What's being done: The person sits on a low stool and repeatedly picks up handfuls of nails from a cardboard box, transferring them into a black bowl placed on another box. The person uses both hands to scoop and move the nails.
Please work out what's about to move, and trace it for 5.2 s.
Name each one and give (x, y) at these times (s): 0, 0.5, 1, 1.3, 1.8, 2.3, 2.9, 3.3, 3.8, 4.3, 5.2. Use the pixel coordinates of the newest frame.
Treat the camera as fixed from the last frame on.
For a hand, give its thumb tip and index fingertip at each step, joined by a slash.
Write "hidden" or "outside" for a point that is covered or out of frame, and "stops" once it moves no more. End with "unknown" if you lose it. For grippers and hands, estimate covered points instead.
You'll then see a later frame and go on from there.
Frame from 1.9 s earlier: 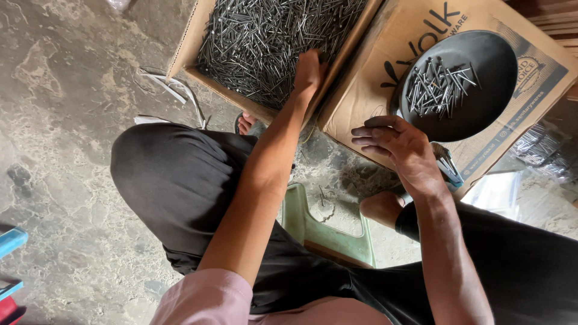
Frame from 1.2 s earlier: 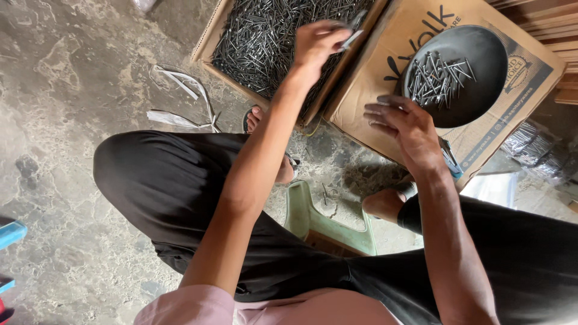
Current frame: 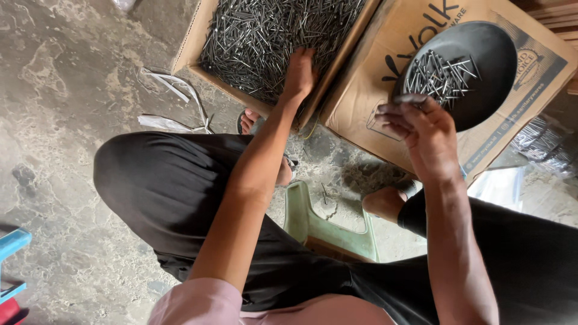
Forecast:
handful of steel nails: hidden hidden (309, 45) (372, 51) (442, 103) hidden hidden hidden hidden hidden hidden
handful of steel nails: hidden hidden hidden hidden hidden hidden hidden hidden (323, 40) (439, 99) hidden
left hand: (308, 66)/(316, 52) (323, 63)/(328, 58) (317, 50)/(317, 49) (371, 62)/(370, 57) (446, 91)/(433, 95) (304, 76)/(308, 59) (319, 68)/(324, 60) (310, 70)/(318, 62) (325, 36)/(328, 30) (424, 114)/(451, 93) (308, 62)/(309, 49)
right hand: (404, 107)/(397, 101) (382, 115)/(381, 110) (391, 115)/(384, 110) (399, 107)/(394, 93) (469, 96)/(434, 80) (427, 103)/(419, 97) (382, 109)/(379, 106) (387, 112)/(383, 107) (376, 120)/(373, 114) (447, 98)/(427, 94) (386, 112)/(378, 108)

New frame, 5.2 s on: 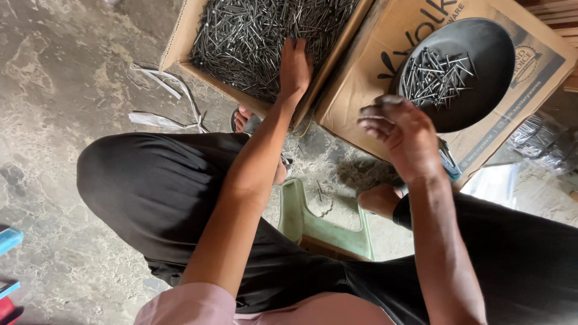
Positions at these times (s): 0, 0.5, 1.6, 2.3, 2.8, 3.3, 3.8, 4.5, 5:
handful of steel nails: hidden hidden (427, 99) (443, 99) hidden hidden hidden hidden hidden
handful of steel nails: hidden hidden hidden hidden hidden hidden (298, 39) (437, 98) (454, 103)
left hand: (305, 56)/(306, 42) (319, 22)/(313, 16) (422, 102)/(437, 94) (308, 68)/(311, 62) (310, 58)/(310, 37) (314, 31)/(325, 36) (304, 41)/(308, 37) (426, 106)/(441, 99) (453, 104)/(485, 89)
right hand: (386, 107)/(378, 103) (343, 122)/(338, 122) (447, 94)/(404, 81) (466, 100)/(445, 91) (456, 94)/(431, 90) (366, 120)/(357, 117) (368, 122)/(363, 119) (460, 95)/(404, 75) (465, 96)/(448, 91)

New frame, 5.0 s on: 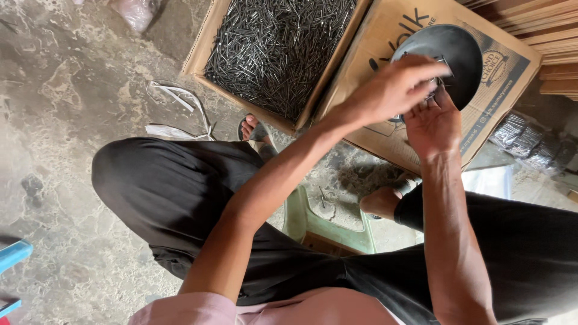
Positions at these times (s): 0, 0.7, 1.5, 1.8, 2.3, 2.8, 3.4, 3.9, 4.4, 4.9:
handful of steel nails: hidden hidden hidden (313, 87) (414, 100) hidden hidden hidden hidden hidden
handful of steel nails: hidden hidden hidden hidden hidden hidden hidden (294, 77) (383, 78) (411, 89)
left hand: (429, 89)/(452, 72) (303, 94)/(307, 79) (302, 83)/(299, 82) (314, 77)/(316, 69) (423, 89)/(426, 63) (286, 101)/(286, 91) (301, 101)/(307, 89) (297, 79)/(299, 79) (383, 78)/(386, 77) (413, 73)/(420, 51)
right hand: (440, 85)/(426, 83) (415, 89)/(394, 82) (379, 124)/(370, 113) (362, 125)/(359, 116) (415, 104)/(407, 91) (408, 102)/(398, 94) (384, 107)/(377, 96) (381, 106)/(374, 96) (389, 94)/(388, 75) (408, 95)/(404, 92)

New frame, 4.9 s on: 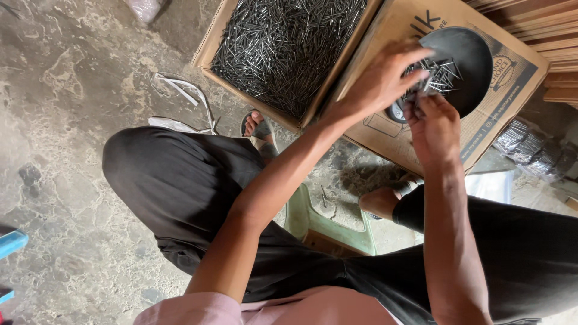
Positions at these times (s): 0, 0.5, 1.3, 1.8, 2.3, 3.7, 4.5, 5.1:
handful of steel nails: hidden hidden hidden (308, 47) (441, 85) hidden hidden hidden
handful of steel nails: hidden hidden hidden hidden hidden hidden (400, 85) (426, 96)
left hand: (425, 74)/(433, 53) (301, 87)/(304, 82) (310, 99)/(315, 97) (315, 48)/(315, 51) (433, 94)/(452, 72) (303, 107)/(303, 101) (405, 90)/(400, 84) (316, 58)/(312, 58)
right hand: (419, 96)/(415, 93) (416, 96)/(400, 90) (405, 101)/(392, 94) (399, 104)/(393, 97) (455, 87)/(421, 79) (430, 96)/(414, 87) (392, 101)/(394, 89) (438, 90)/(425, 91)

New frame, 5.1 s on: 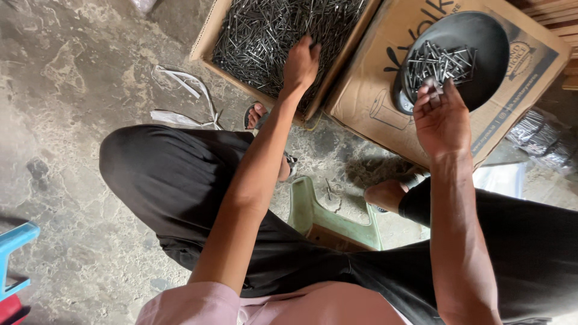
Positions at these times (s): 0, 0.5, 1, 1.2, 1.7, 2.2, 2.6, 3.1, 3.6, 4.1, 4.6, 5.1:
handful of steel nails: hidden hidden hidden (251, 38) (310, 55) (380, 79) (445, 84) hidden hidden hidden hidden hidden
handful of steel nails: hidden hidden hidden hidden hidden hidden hidden hidden hidden (349, 56) (435, 82) hidden
left hand: (319, 46)/(315, 47) (248, 55)/(243, 32) (260, 52)/(249, 40) (255, 41)/(258, 41) (305, 53)/(311, 48) (379, 70)/(387, 64) (283, 84)/(286, 70) (257, 55)/(249, 52) (262, 67)/(253, 59) (352, 62)/(352, 57) (353, 44)/(355, 37) (266, 67)/(265, 66)
right hand: (448, 80)/(435, 81) (374, 98)/(370, 94) (364, 99)/(359, 96) (358, 102)/(355, 99) (358, 101)/(359, 86) (392, 86)/(379, 88) (466, 81)/(446, 78) (455, 82)/(457, 75) (439, 89)/(450, 75) (398, 91)/(414, 71) (445, 80)/(422, 76) (464, 76)/(427, 67)

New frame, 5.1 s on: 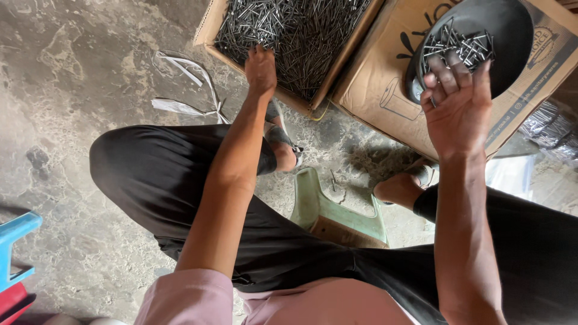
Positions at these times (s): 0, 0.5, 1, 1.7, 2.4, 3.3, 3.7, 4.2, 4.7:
handful of steel nails: hidden hidden (403, 57) (462, 74) hidden hidden hidden hidden hidden
handful of steel nails: hidden hidden hidden hidden hidden (317, 45) (398, 83) (470, 68) hidden
left hand: (272, 53)/(270, 52) (275, 55)/(277, 43) (396, 49)/(392, 51) (293, 55)/(300, 46) (275, 58)/(273, 53) (313, 42)/(317, 42) (392, 82)/(405, 81) (297, 49)/(306, 39) (269, 47)/(265, 49)
right hand: (491, 64)/(449, 54) (437, 74)/(407, 72) (396, 87)/(407, 59) (480, 68)/(460, 67) (459, 66)/(436, 66) (414, 82)/(409, 73) (392, 92)/(383, 92) (496, 68)/(459, 55) (444, 73)/(428, 63)

